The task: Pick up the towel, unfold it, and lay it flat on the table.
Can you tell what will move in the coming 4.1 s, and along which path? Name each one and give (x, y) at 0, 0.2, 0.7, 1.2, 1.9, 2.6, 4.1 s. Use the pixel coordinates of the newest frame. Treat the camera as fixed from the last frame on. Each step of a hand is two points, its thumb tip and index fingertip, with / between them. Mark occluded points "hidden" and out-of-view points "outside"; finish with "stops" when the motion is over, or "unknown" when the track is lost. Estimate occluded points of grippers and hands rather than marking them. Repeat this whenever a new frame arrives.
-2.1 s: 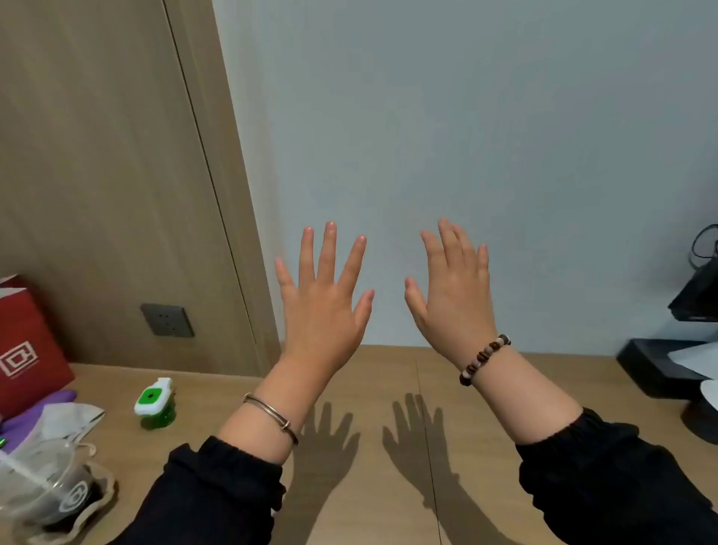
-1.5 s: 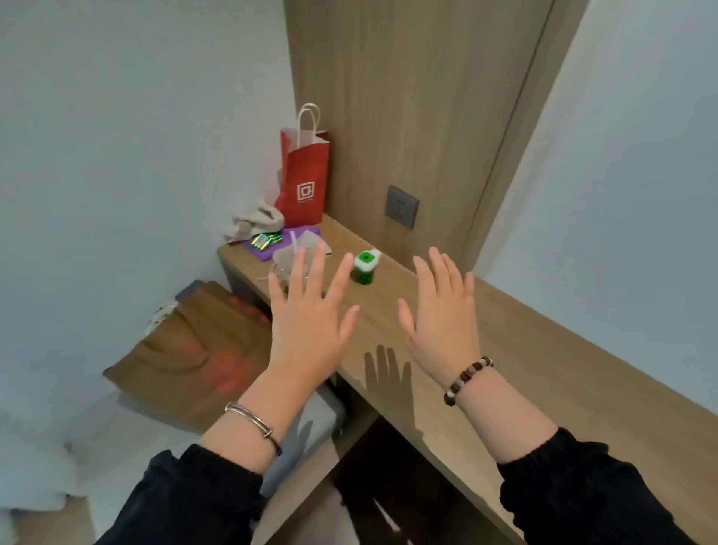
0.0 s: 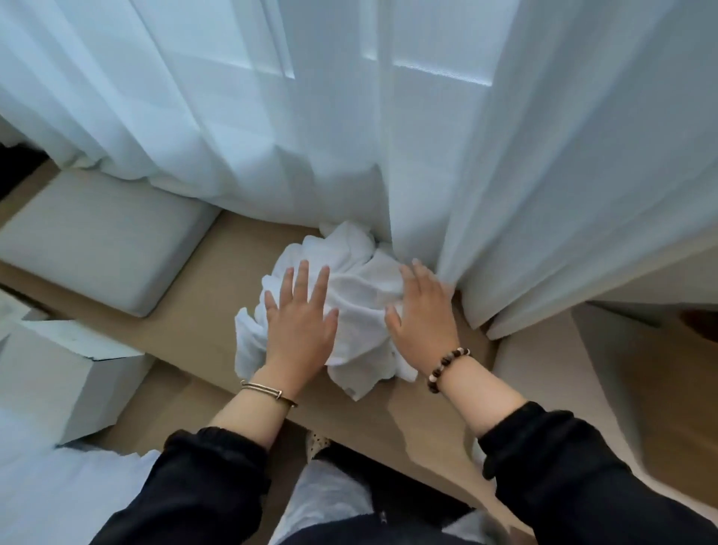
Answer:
white towel: (353, 301) (353, 301) (325, 310) (339, 279) (351, 242) (443, 260) hidden
left hand: (334, 306)/(322, 262) (298, 307)/(291, 268) (290, 341)/(304, 310) (323, 292)/(316, 234) (360, 187)/(368, 188) (457, 232)/(457, 160) unknown
right hand: (387, 303)/(402, 266) (344, 306)/(360, 272) (338, 328)/(348, 301) (366, 274)/(359, 274) (350, 223)/(391, 173) (500, 176)/(511, 157) unknown

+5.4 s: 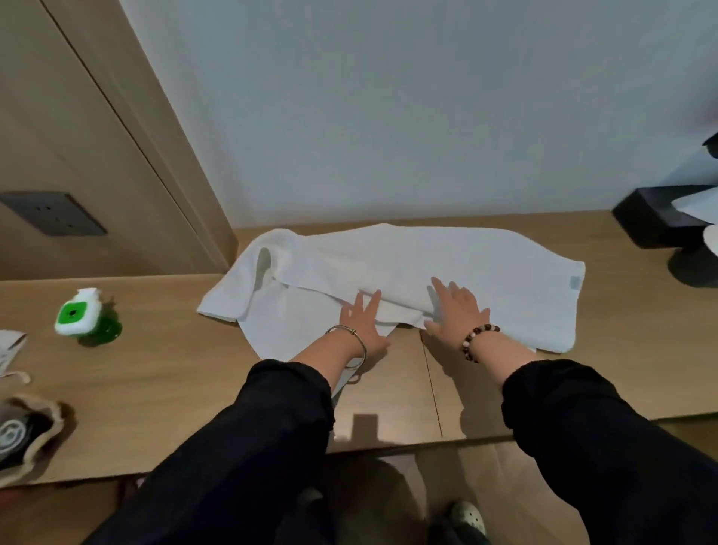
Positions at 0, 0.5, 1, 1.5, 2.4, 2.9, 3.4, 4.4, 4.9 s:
white towel: (398, 281) (415, 283) (416, 288) (418, 344) (439, 348) (422, 349) (417, 346) (453, 369) (463, 365)
left hand: (386, 340)/(375, 289) (403, 334)/(392, 295) (360, 334)/(386, 292) (338, 398)/(345, 357) (420, 383)/(405, 351) (431, 384)/(419, 350) (433, 386)/(421, 350) (469, 410)/(454, 377) (403, 404)/(383, 382)
right hand: (426, 321)/(433, 280) (430, 314)/(428, 294) (441, 302)/(433, 301) (456, 349)/(445, 329) (462, 342)/(455, 312) (454, 306)/(452, 269) (447, 269)/(463, 227) (524, 349)/(515, 333) (418, 346)/(414, 322)

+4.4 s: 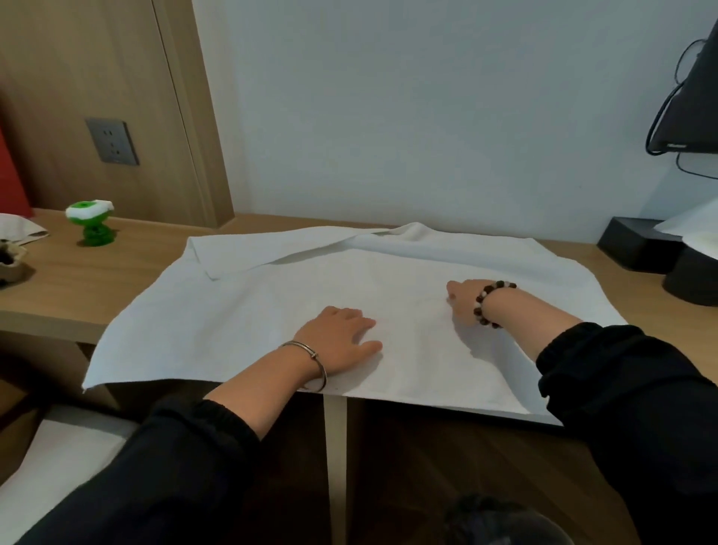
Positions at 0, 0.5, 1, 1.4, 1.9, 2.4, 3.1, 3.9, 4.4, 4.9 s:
white towel: (376, 309) (389, 313) (388, 320) (385, 304) (380, 309) (366, 301) (353, 303) (383, 305) (383, 309) (376, 313)
left hand: (377, 338)/(374, 315) (309, 324)/(301, 310) (256, 263)/(264, 267) (266, 196)/(253, 182) (287, 266)/(280, 251) (259, 242)/(253, 227) (284, 237)/(276, 225) (374, 263)/(371, 246) (371, 266)/(374, 250) (412, 282)/(404, 261)
right hand: (459, 305)/(457, 299) (344, 280)/(350, 269) (334, 286)/(340, 269) (333, 287)/(340, 268) (333, 286)/(340, 278) (329, 261)/(334, 246) (336, 251)/(336, 235) (407, 243)/(411, 251) (466, 244)/(470, 236) (509, 260)/(514, 252)

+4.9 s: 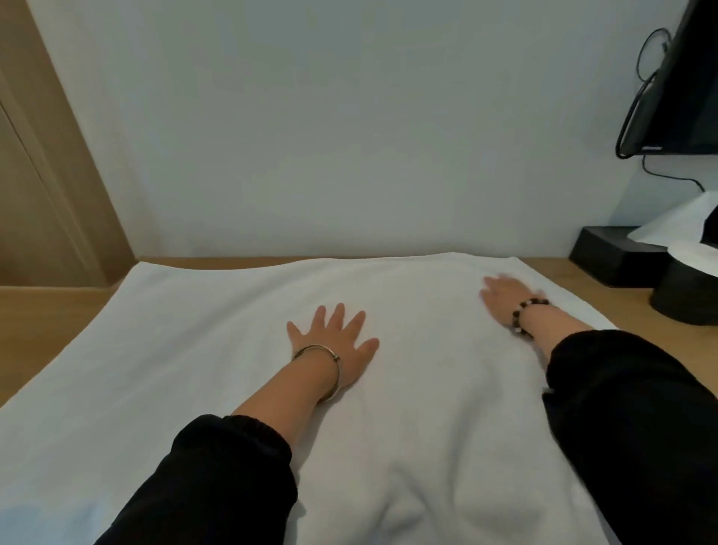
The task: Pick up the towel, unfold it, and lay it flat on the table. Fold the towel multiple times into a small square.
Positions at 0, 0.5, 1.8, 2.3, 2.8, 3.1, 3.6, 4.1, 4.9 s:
white towel: (331, 376) (361, 383) (329, 393) (338, 404) (452, 401) (458, 396) (442, 405) (416, 428) (362, 369)
left hand: (372, 337)/(359, 308) (346, 343)/(338, 317) outside outside (354, 437)/(334, 414) (340, 449)/(330, 399) (277, 409)/(278, 416) (305, 395)/(289, 357) (334, 287)/(326, 271)
right hand: (483, 291)/(486, 277) (435, 344)/(437, 317) (232, 414)/(244, 370) (242, 413)/(250, 372) (467, 300)/(455, 309) (366, 349)/(335, 332) (352, 357)/(376, 370) (367, 312)/(348, 328) (398, 292)/(419, 290)

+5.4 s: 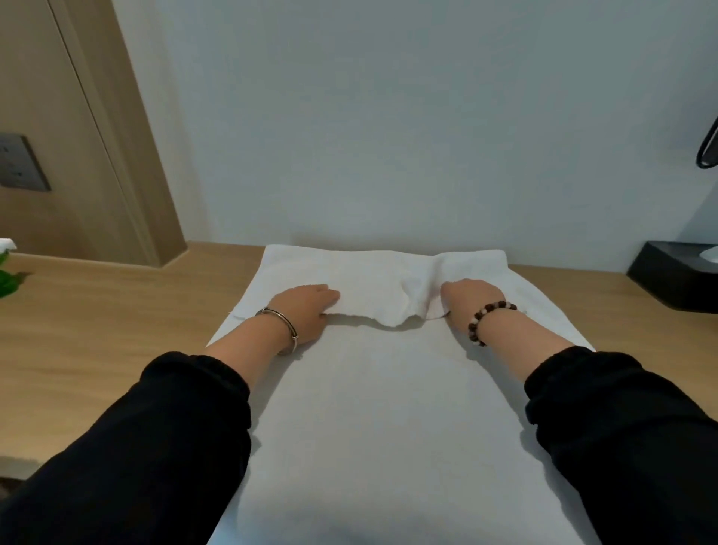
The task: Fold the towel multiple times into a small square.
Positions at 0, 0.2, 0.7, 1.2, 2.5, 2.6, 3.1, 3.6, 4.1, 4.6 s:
white towel: (387, 376) (387, 373) (396, 412) (396, 406) (344, 408) (346, 404) (344, 403) (342, 386) (371, 373) (378, 369)
left hand: (319, 313)/(332, 297) (286, 281)/(315, 257) (256, 364)/(301, 339) (294, 380)/(291, 364) (395, 381)/(390, 354) (395, 380)/(390, 353) (401, 384)/(383, 346) (397, 339)/(389, 311) (387, 372)/(377, 338) (334, 368)/(333, 334)
right hand: (455, 303)/(453, 304) (471, 285)/(462, 286) (537, 349)/(523, 361) (485, 413)/(474, 375) (537, 303)/(521, 302) (554, 298)/(531, 297) (517, 319)/(529, 336) (451, 364)/(454, 336) (475, 313)/(479, 289) (414, 368)/(415, 333)

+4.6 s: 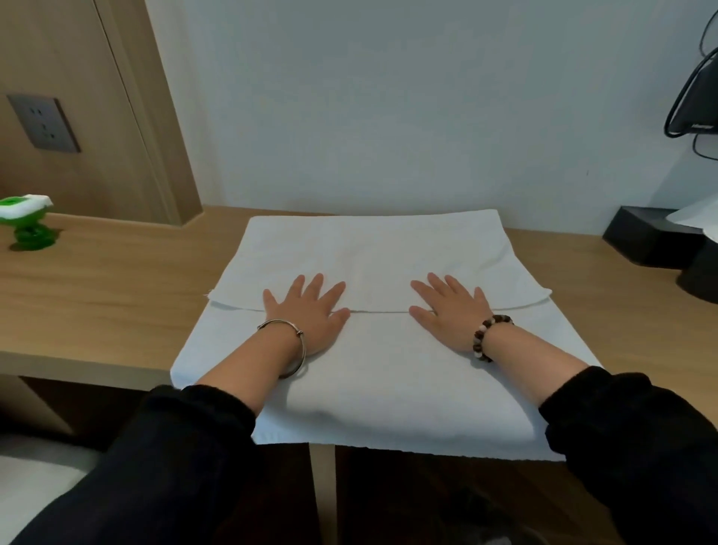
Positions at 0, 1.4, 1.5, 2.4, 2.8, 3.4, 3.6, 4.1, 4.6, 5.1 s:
white towel: (379, 309) (386, 308) (392, 310) (389, 284) (406, 297) (397, 301) (402, 302) stops
left hand: (343, 306)/(340, 280) (226, 273)/(263, 244) (226, 316)/(266, 293) (257, 302)/(285, 270) (243, 298)/(276, 265) (329, 352)/(338, 313) (333, 353)/(344, 317) (323, 341)/(346, 317) (339, 376)/(350, 345) (292, 365)/(319, 330)
right hand: (410, 307)/(412, 281) (531, 260)/(516, 263) (534, 304)/(521, 307) (519, 278)/(489, 240) (500, 343)/(469, 304) (514, 341)/(475, 312) (545, 327)/(516, 302) (432, 358)/(412, 322) (463, 356)/(434, 326) (449, 373)/(426, 335)

